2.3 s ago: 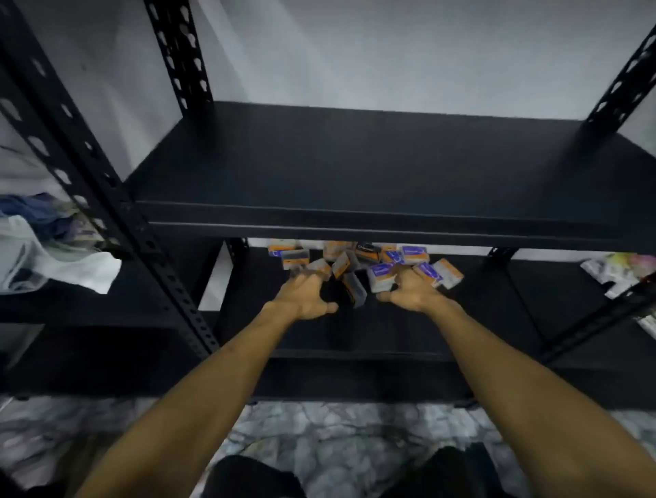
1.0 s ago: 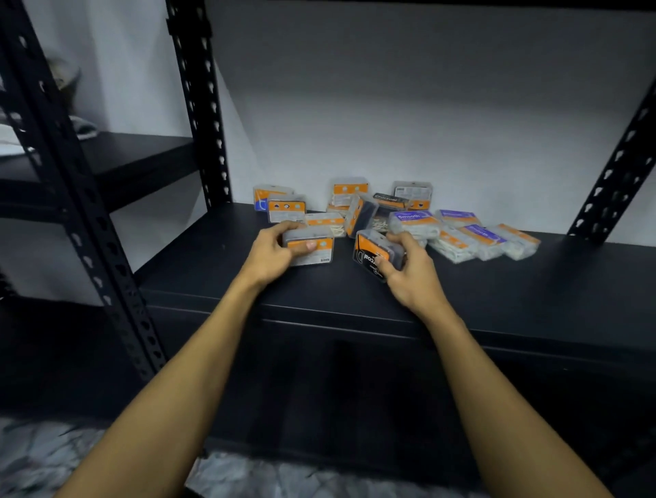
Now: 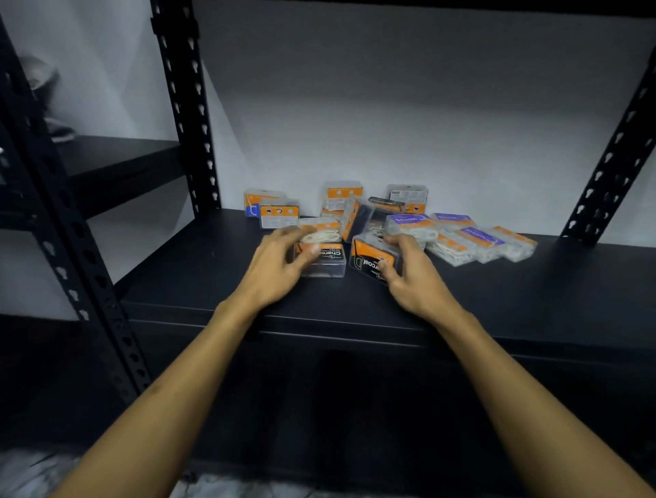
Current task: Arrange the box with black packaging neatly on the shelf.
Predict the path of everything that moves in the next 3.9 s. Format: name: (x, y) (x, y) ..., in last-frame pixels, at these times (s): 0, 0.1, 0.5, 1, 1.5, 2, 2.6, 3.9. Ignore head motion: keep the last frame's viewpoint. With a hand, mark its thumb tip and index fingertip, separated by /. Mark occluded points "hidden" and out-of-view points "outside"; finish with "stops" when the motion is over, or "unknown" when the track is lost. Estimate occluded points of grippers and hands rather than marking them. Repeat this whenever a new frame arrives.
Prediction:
black Charcoal floss box: (322, 260) (321, 261) (314, 254) (316, 262) (309, 252) (292, 253) (264, 266) (242, 263)
black Charcoal floss box: (373, 258) (375, 257) (368, 254) (373, 265) (374, 256) (369, 256) (331, 270) (294, 266)
left hand: (319, 248)/(314, 230) (312, 244)/(302, 228) (316, 265)/(304, 237) (312, 273)/(332, 228) (315, 262)/(309, 219) (302, 258)/(289, 218) (264, 269)/(262, 235) (238, 271)/(232, 246)
right hand: (381, 261)/(389, 229) (384, 260)/(387, 234) (377, 257)/(376, 235) (372, 277)/(362, 245) (365, 264)/(375, 229) (363, 260)/(376, 221) (323, 282)/(345, 260) (281, 279)/(292, 257)

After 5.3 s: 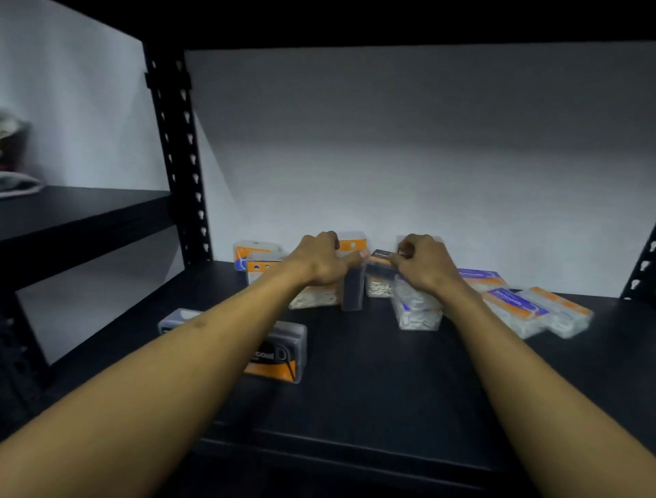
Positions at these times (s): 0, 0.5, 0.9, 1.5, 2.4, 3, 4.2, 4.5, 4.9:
black Charcoal floss box: (178, 320) (178, 320) (178, 320) (178, 320) (178, 320) (178, 320) (197, 350) stops
black Charcoal floss box: (353, 283) (345, 279) (311, 265) (224, 256) (224, 292) (225, 300) (223, 311) stops
black Charcoal floss box: (382, 263) (389, 268) (385, 261) (345, 271) (308, 304) (288, 306) (273, 317) stops
left hand: (366, 249)/(338, 248) (347, 263)/(341, 258) (304, 268)/(315, 252) (216, 249)/(217, 223) (202, 297)/(216, 274) (203, 287)/(218, 289) (220, 308)/(212, 302) (215, 303)/(211, 299) (215, 306)/(212, 300)
right hand: (391, 257)/(398, 257) (382, 263)/(415, 275) (378, 273)/(398, 247) (337, 283)/(341, 252) (298, 307)/(299, 276) (300, 274)/(283, 281) (238, 360)/(259, 312) (238, 359)/(263, 317) (240, 361)/(258, 311)

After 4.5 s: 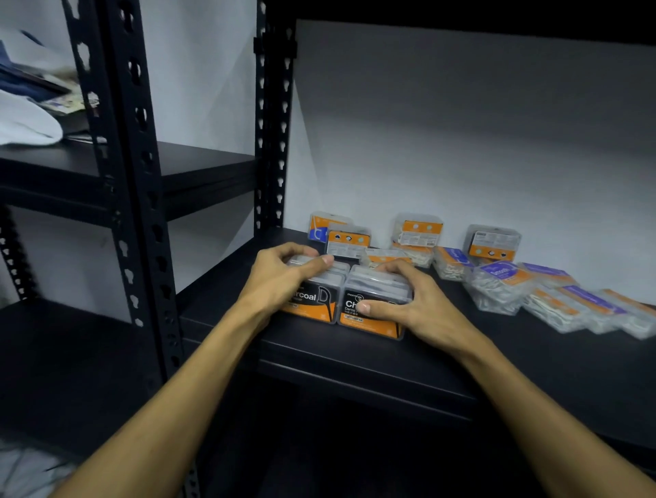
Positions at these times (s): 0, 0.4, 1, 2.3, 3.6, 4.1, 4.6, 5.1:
black Charcoal floss box: (348, 242) (348, 242) (348, 242) (360, 244) (327, 258) stops
black Charcoal floss box: (492, 243) (492, 243) (492, 243) (493, 245) (445, 245) (443, 251) (452, 256) (417, 264)
left hand: (333, 258)/(321, 256) (329, 262)/(322, 257) (335, 264)/(326, 259) (368, 232)/(358, 233) (349, 243)/(346, 247) (349, 243)/(349, 247) (348, 243)/(349, 246) (339, 252)/(347, 255)
right hand: (360, 308)/(372, 277) (361, 310)/(368, 271) (362, 307)/(370, 261) (488, 245)/(492, 227) (437, 244)/(444, 240) (457, 216)/(417, 231) (465, 218)/(424, 235) (412, 261)/(407, 238)

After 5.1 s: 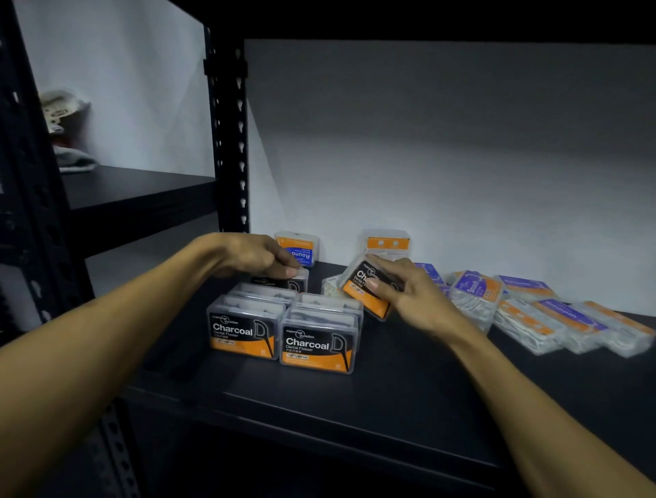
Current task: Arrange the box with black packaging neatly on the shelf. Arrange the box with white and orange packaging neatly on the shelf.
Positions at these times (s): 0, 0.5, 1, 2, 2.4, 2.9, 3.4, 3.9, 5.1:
black Charcoal floss box: (318, 343) (318, 343) (320, 343) (314, 353) (317, 354) (314, 356) (315, 355) (316, 357) (315, 348)
black Charcoal floss box: (371, 286) (349, 294) (335, 286) (325, 295) (326, 296) (325, 296) (329, 298) (330, 298) (335, 299)
purple and orange Smooth floss box: (476, 293) (476, 293) (476, 293) (476, 293) (476, 293) (476, 293) (476, 293) (476, 293) (506, 288)
left hand: (291, 276)/(301, 279) (268, 248)/(274, 272) (266, 277)/(266, 271) (258, 288)/(260, 279) (258, 288)/(257, 277) (258, 290)/(256, 281) (259, 290)/(256, 282) (260, 262)/(245, 254) (450, 287)/(436, 274)
right hand: (366, 283)/(364, 257) (360, 250)/(339, 273) (319, 337)/(331, 282) (300, 342)/(322, 289) (301, 349)/(323, 295) (298, 340)/(323, 293) (301, 320)/(328, 289) (339, 282)/(340, 284) (505, 287)/(514, 297)

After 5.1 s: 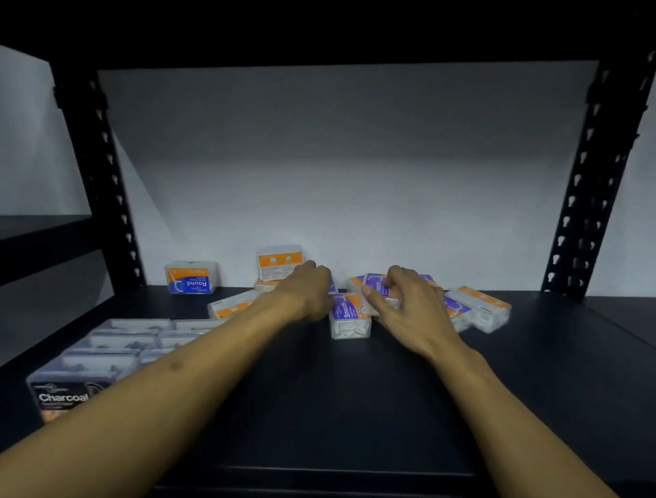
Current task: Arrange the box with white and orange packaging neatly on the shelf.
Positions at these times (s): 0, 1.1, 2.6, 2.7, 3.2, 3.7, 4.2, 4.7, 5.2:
purple and orange Smooth floss box: (350, 315) (359, 350) (339, 384) (334, 382) (287, 377) (294, 384) (294, 392) (313, 393) (306, 392)
purple and orange Smooth floss box: (373, 289) (412, 384) (436, 388) (429, 387) (399, 389) (377, 385) (378, 392) (382, 396) (380, 399)
left hand: (335, 295)/(325, 284) (359, 368)/(332, 336) (349, 365)/(353, 355) (341, 363)/(351, 343) (292, 361)/(310, 344) (298, 365)/(316, 350) (341, 405)/(346, 339) (341, 402)/(336, 364) (349, 401)/(346, 338)
right hand: (368, 288)/(384, 295) (429, 361)/(422, 337) (429, 412)/(432, 358) (427, 409)/(425, 366) (398, 408)/(391, 364) (376, 403)/(368, 353) (374, 417)/(368, 362) (374, 418)/(370, 375) (376, 406)/(369, 355)

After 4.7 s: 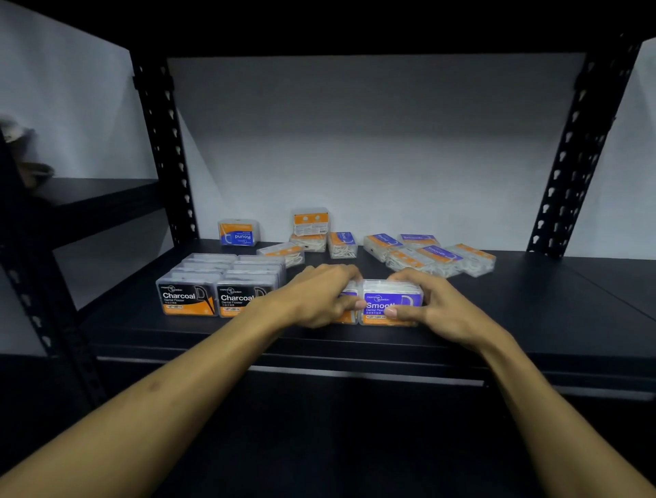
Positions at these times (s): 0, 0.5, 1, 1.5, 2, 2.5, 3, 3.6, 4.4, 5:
purple and orange Smooth floss box: (418, 240) (418, 240) (418, 240) (418, 240) (424, 245) (427, 243) (395, 227) (336, 269) (329, 274) hidden
purple and orange Smooth floss box: (442, 259) (442, 259) (442, 259) (453, 262) (462, 273) (477, 268) (450, 277) (415, 279) (413, 281) (394, 274)
left hand: (364, 303)/(360, 284) (370, 300)/(367, 266) (408, 240)/(409, 234) (416, 235)/(411, 228) (426, 246)/(416, 236) (430, 249)/(427, 229) (396, 230)/(395, 218) (341, 274)/(344, 260) (343, 263)/(357, 263) (359, 266)/(361, 263)
right hand: (386, 312)/(384, 288) (388, 298)/(384, 275) (443, 272)/(453, 249) (456, 269)/(460, 263) (457, 269)/(478, 263) (472, 284)/(481, 260) (455, 282)/(453, 261) (420, 281)/(416, 255) (422, 277)/(414, 254) (417, 243)/(389, 264)

